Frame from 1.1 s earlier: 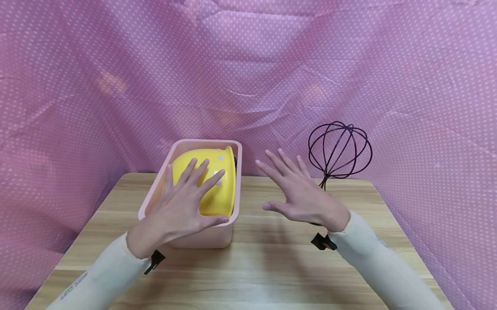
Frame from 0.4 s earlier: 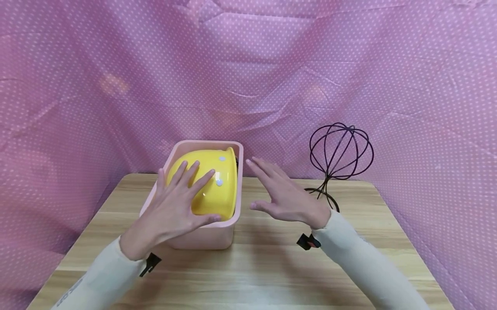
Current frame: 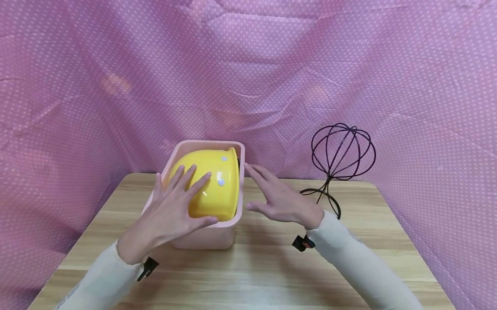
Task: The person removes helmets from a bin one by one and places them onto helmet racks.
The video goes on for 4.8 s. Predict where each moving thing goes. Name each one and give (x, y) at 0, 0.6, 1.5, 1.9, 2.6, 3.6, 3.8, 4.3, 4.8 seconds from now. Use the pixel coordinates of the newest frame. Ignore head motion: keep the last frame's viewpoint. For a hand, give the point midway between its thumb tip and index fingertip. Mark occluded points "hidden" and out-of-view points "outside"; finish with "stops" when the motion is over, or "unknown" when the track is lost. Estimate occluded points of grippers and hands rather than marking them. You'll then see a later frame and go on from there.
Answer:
yellow hard hat: (204, 184) (204, 184) (204, 184) (204, 184) (202, 185) (205, 184) (205, 181) (208, 169) (228, 138)
right hand: (241, 184) (236, 185) (225, 185) (221, 187) (222, 186) (227, 183) (229, 180) (239, 171) (266, 152)

